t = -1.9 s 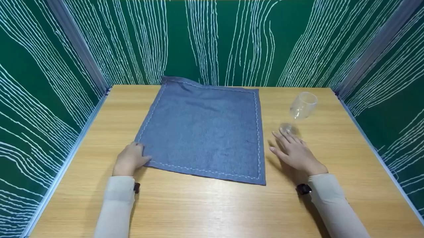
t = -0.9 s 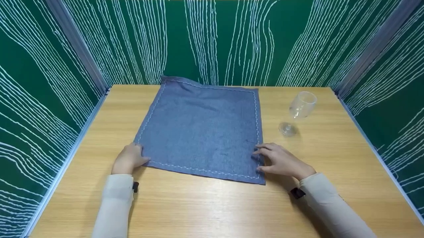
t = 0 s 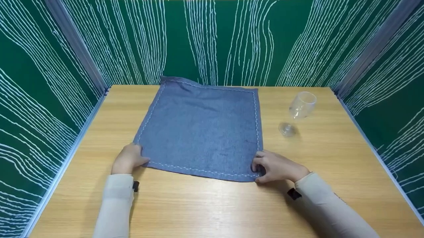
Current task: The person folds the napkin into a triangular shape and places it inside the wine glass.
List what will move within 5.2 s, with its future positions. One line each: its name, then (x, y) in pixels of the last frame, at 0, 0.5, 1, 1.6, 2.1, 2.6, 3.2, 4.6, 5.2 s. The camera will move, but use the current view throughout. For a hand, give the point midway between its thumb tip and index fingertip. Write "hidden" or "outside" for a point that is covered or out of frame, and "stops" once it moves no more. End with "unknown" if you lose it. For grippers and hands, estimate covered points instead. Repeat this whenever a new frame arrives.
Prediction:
left hand: (154, 153) (154, 153) (154, 153) (154, 152) (154, 153) (155, 153) (154, 153) (158, 149) (156, 139)
right hand: (264, 175) (267, 168) (263, 149) (253, 136) (239, 125) (239, 131) (240, 120) (251, 130) (253, 135)

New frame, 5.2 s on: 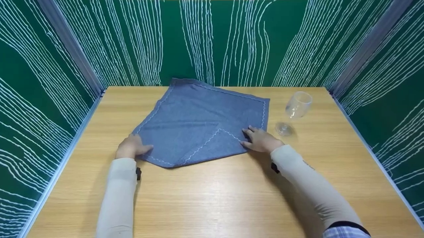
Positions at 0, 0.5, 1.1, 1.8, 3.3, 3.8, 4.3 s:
left hand: (153, 141) (154, 136) (155, 135) (162, 136) (162, 141) stops
right hand: (250, 135) (251, 142) (251, 146) (251, 146) (243, 146) (242, 131) (236, 118)

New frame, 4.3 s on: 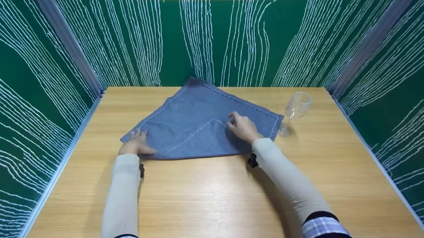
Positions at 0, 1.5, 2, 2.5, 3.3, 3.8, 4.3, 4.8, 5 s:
blue-grey cloth napkin: (203, 125) (203, 124) (204, 126) (206, 129) (209, 133) (211, 136) stops
left hand: (160, 140) (161, 139) (162, 140) (163, 143) (164, 147) (166, 150) (166, 152) unknown
right hand: (236, 118) (250, 129) (252, 134) (253, 139) (257, 146) (259, 149) (257, 150) (241, 141) (239, 138)

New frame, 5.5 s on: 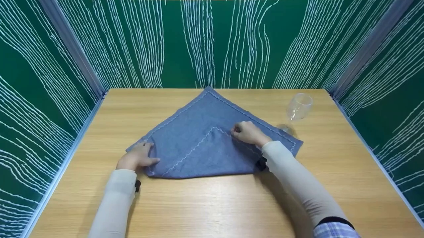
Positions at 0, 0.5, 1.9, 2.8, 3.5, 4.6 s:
blue-grey cloth napkin: (212, 138) (212, 136) (213, 134) (217, 138) (223, 141) (224, 142)
left hand: (165, 150) (164, 147) (166, 149) (168, 152) (173, 154) (175, 164)
right hand: (240, 131) (238, 119) (243, 128) (248, 134) unknown

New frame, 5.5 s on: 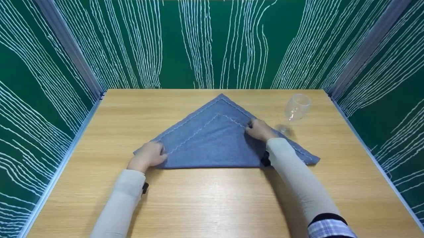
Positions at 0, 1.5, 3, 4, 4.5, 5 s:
left hand: (172, 154) (175, 150) (164, 167) (160, 158) (160, 152) (159, 152)
right hand: (255, 125) (261, 129) (254, 126) (250, 109) (258, 120) (262, 120)

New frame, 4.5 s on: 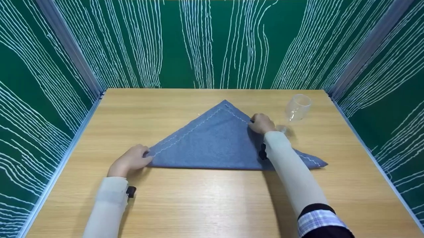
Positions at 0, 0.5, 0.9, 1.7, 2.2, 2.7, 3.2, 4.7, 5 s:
left hand: (160, 152) (159, 152) (157, 151) (156, 149) (156, 148) (162, 148) (183, 135) unknown
right hand: (259, 121) (263, 120) (265, 121) (268, 122) (269, 123) (268, 123) (267, 124) (259, 124) (256, 132)

